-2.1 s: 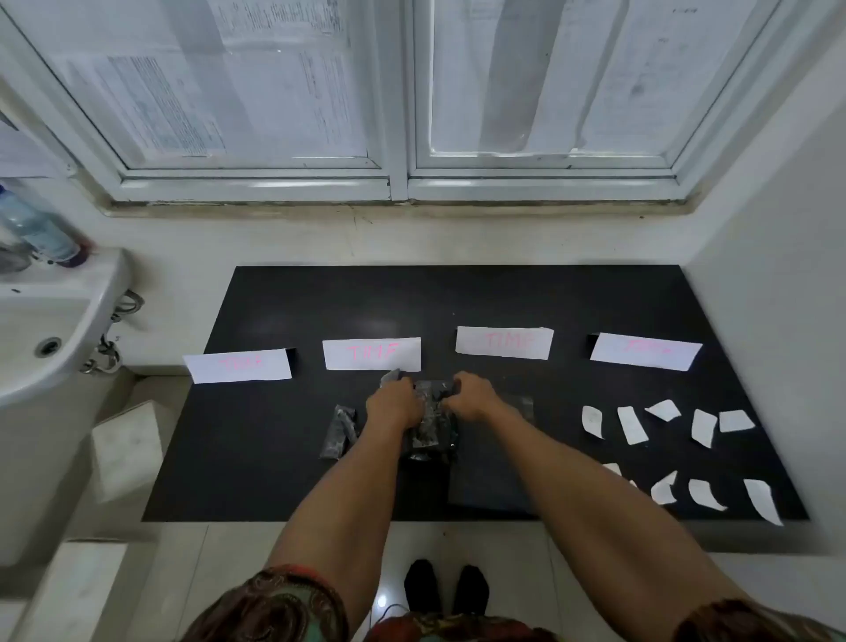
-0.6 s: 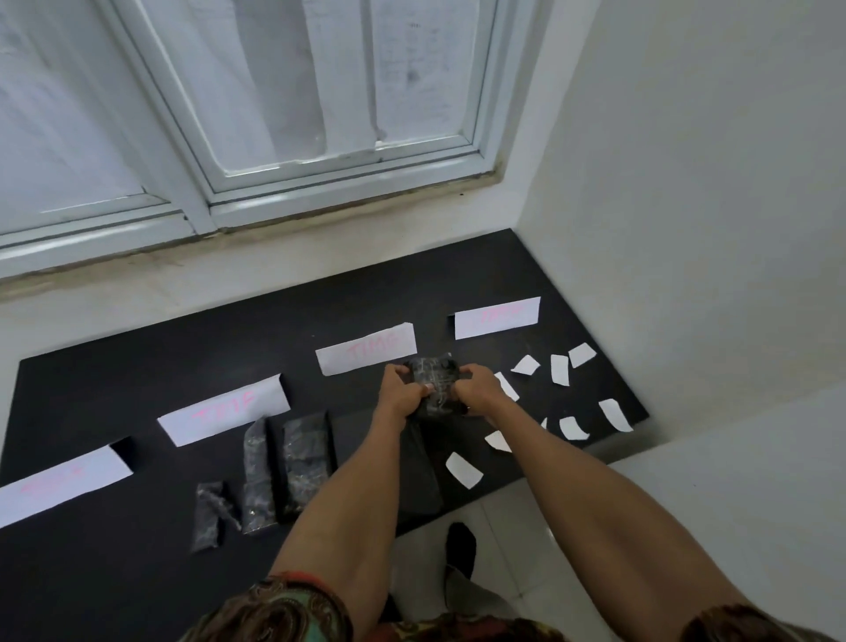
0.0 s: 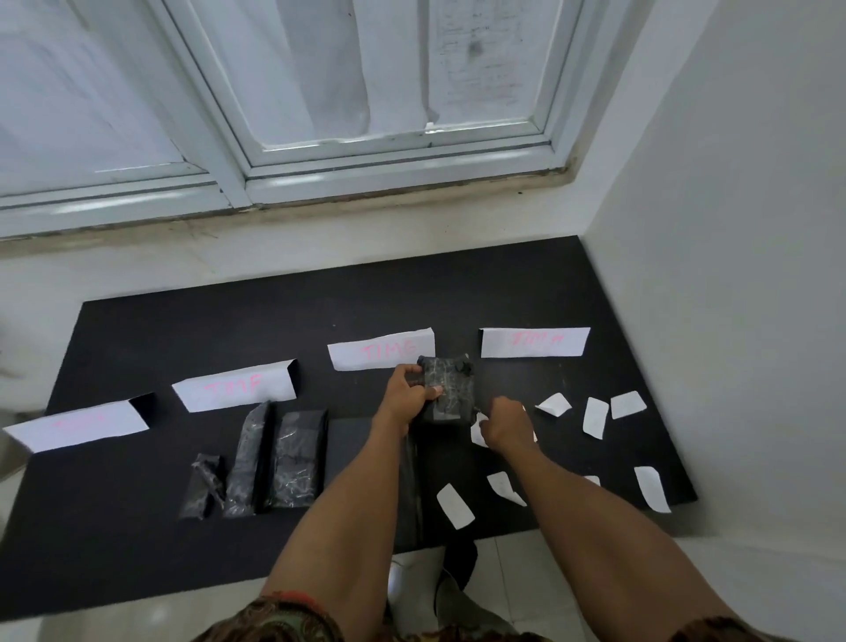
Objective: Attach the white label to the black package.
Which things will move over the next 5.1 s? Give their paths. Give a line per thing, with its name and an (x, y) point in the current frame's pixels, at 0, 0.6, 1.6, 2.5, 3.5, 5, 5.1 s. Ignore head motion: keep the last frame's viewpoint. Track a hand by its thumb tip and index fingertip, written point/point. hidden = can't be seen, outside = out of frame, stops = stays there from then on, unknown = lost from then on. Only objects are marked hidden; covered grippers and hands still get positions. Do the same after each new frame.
wide black wrapped package: (448, 389) (423, 357) (306, 318) (255, 327) (254, 320) (93, 509) (102, 508)
white paper label: (478, 430) (478, 372) (328, 299) (274, 305) (260, 305) (81, 503) (84, 504)
left hand: (440, 392)/(424, 374) (415, 366)/(399, 345) (266, 329)/(268, 302) (217, 371)/(200, 316) (209, 376)/(201, 310) (30, 496)/(35, 494) (35, 489)/(30, 479)
right hand: (490, 420)/(495, 415) (492, 366)/(489, 368) (304, 310)/(306, 310) (223, 316)/(232, 290) (230, 365)/(222, 300) (28, 529)/(34, 503) (51, 508)/(55, 489)

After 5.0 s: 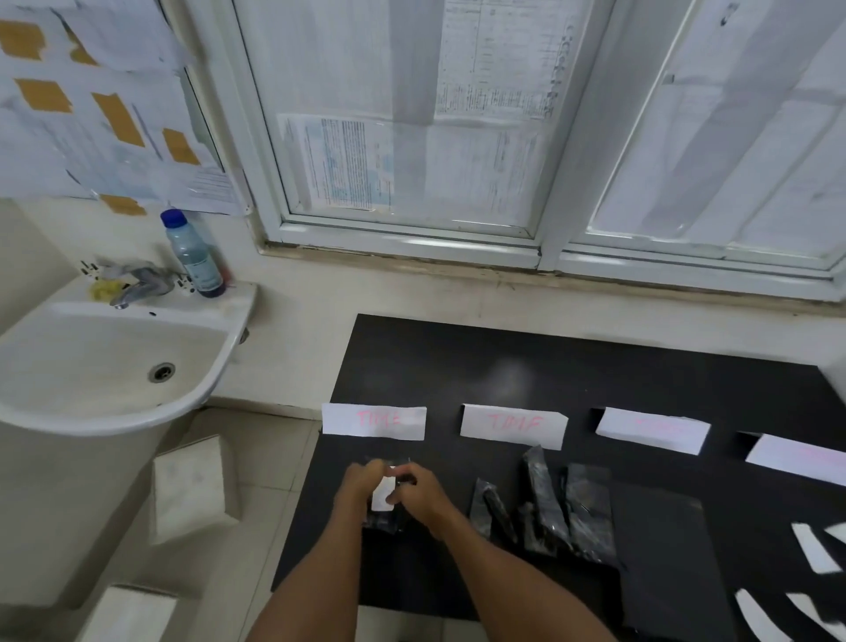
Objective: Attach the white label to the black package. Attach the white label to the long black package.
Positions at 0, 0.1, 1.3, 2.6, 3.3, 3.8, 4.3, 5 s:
wide black wrapped package: (385, 503) (394, 505) (372, 487) stops
short thin black package: (498, 512) (498, 512) (763, 444) (841, 427) (823, 427) outside outside (843, 335)
white paper label: (837, 532) (837, 532) (837, 532) hidden (841, 529) outside (836, 337) (799, 318)
left hand: (387, 472)/(366, 472) (393, 467)/(365, 456) (796, 478)/(792, 455) outside outside/(839, 427) outside outside outside
right hand: (391, 503)/(386, 480) (410, 489)/(407, 472) (815, 468)/(809, 465) outside outside outside outside outside

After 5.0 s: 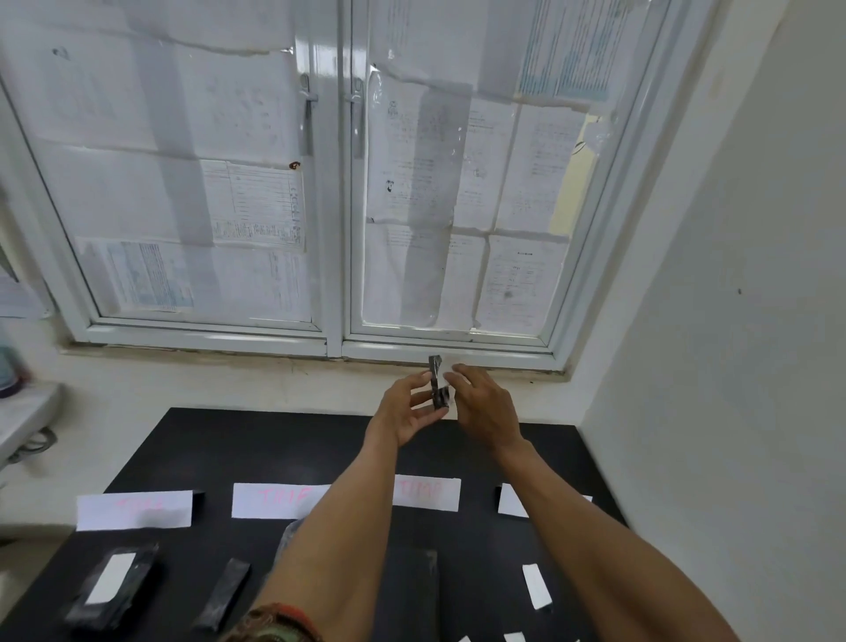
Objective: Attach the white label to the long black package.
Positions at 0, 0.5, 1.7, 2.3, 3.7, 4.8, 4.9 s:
short thin black package: (438, 381) (432, 375) (436, 371) (441, 377) (392, 397) (111, 575) (111, 575)
long black wrapped package: (287, 540) hidden hidden hidden hidden (272, 555) (271, 554)
white paper label: (444, 375) (435, 369) (431, 367) (440, 376) (390, 397) (111, 572) (111, 572)
left hand: (433, 378)/(435, 376) (432, 385)/(434, 371) (417, 357)/(419, 365) (426, 392)/(430, 365) (377, 406)/(375, 393) (83, 605)/(76, 600) (85, 607)/(74, 605)
right hand: (457, 403)/(450, 381) (446, 397)/(439, 378) (437, 388)/(444, 370) (451, 391)/(457, 365) (399, 403)/(408, 393) (250, 573)/(281, 534) (249, 575)/(278, 550)

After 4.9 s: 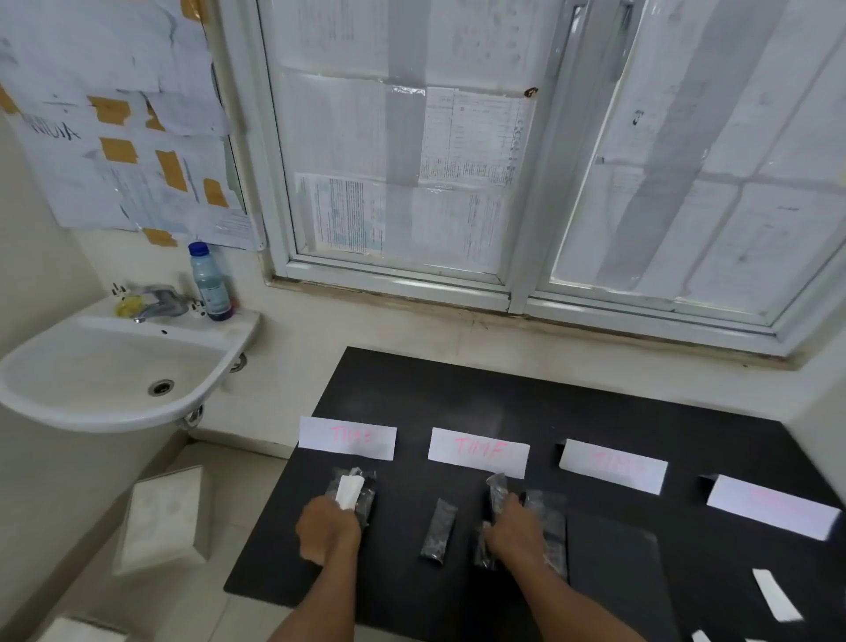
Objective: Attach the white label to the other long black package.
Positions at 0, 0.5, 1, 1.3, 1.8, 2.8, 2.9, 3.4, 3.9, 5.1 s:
long black wrapped package: (500, 504) (537, 433) (740, 394) (819, 412) (809, 437) (803, 391) (792, 383) (761, 369) (753, 366) (716, 371)
white paper label: (776, 594) (776, 594) (776, 594) (776, 594) (776, 594) (807, 375) (796, 376) (757, 360) (750, 360) (712, 363)
left hand: (350, 520)/(336, 516) (465, 441)/(460, 445) (752, 426)/(741, 422) (832, 440)/(815, 434) (825, 453)/(810, 446) (797, 407)/(789, 386) (786, 403)/(781, 380) (757, 370)/(760, 368) (753, 378)/(751, 363) (727, 336)/(706, 361)
right hand: (488, 522)/(507, 502) (527, 463)/(544, 453) (740, 427)/(754, 422) outside (819, 597)/(829, 606) outside (836, 392)/outside (795, 373)/(813, 366) (789, 375)/(807, 368) (753, 376)/(749, 339)

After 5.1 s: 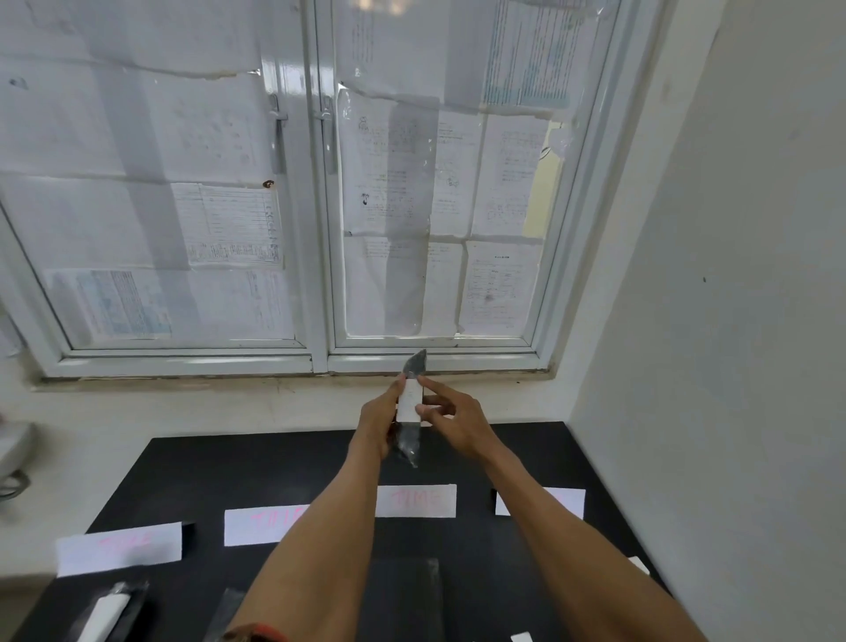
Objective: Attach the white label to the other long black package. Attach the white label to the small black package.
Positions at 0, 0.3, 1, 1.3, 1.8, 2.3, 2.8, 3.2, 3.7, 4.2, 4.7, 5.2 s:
long black wrapped package: (411, 406) (413, 404) (400, 403) (339, 421) (133, 562) (92, 620) (88, 617) (93, 605) (84, 622) stops
small flat black package: (225, 614) (225, 614) (225, 614) (225, 614) (225, 614) (225, 614) (225, 614) (225, 614) (226, 623) (222, 614) (309, 523) (478, 524)
white paper label: (410, 400) (413, 397) (398, 397) (338, 414) (132, 554) (87, 614) (80, 616) (82, 609) (78, 619) stops
left hand: (404, 377)/(408, 398) (408, 393)/(411, 402) (392, 410)/(400, 405) (331, 429)/(334, 418) (92, 600)/(107, 571) outside/(56, 631) outside/(58, 621) (66, 632)/(74, 603) (182, 624)/(200, 616) (181, 624)/(186, 621) (295, 545)/(297, 532) (471, 528)/(477, 519)
right hand: (417, 408)/(419, 376) (420, 409)/(423, 376) (408, 401)/(409, 379) (340, 441)/(341, 430) (105, 603)/(117, 583) outside/(76, 638) outside outside/(121, 618) (202, 608)/(225, 595) (202, 610)/(216, 592) (309, 527)/(317, 502) (507, 514)/(504, 504)

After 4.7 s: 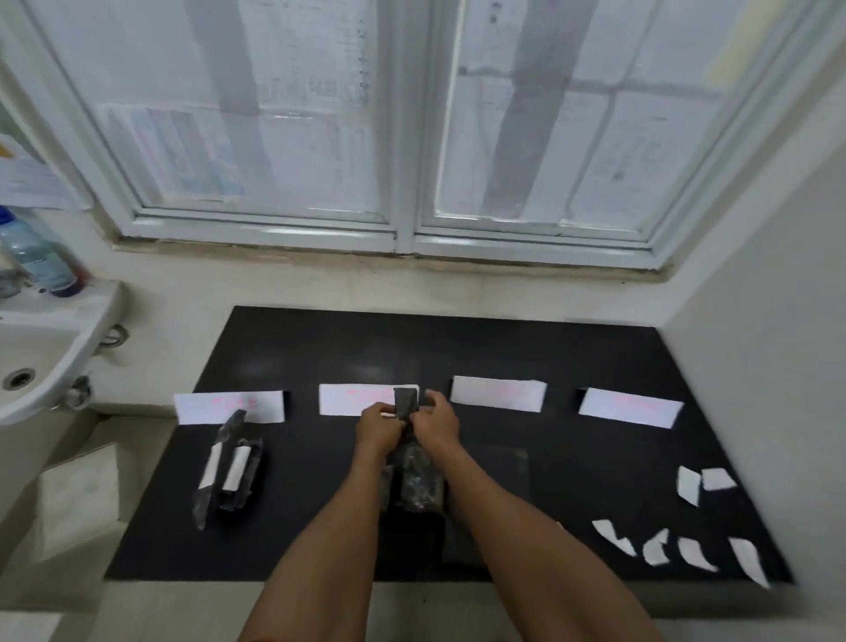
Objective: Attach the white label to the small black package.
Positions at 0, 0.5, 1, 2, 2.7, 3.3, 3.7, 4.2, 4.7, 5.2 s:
small flat black package: (406, 408) (577, 427) (631, 490) (621, 425) (530, 356) (519, 348) (522, 345) (525, 345) (513, 330) (533, 353)
white paper label: (697, 553) (697, 553) (681, 509) (647, 410) (542, 347) (532, 346) (536, 345) (534, 349) (522, 336) (536, 358)
left hand: (404, 433)/(404, 420) (582, 436)/(585, 427) (633, 490)/(648, 486) (637, 435)/(649, 428) (534, 357)/(554, 363) (526, 361)/(536, 354) (528, 358)/(538, 346) (526, 361)/(536, 345) (515, 343)/(511, 326) (535, 386)/(541, 351)
right hand: (420, 419)/(423, 395) (627, 429)/(619, 417) (685, 518)/(692, 517) (667, 424)/(660, 426) (555, 382)/(551, 376) (537, 380)/(538, 372) (539, 387)/(541, 372) (541, 393)/(541, 376) (552, 406)/(532, 371) (559, 370)/(549, 339)

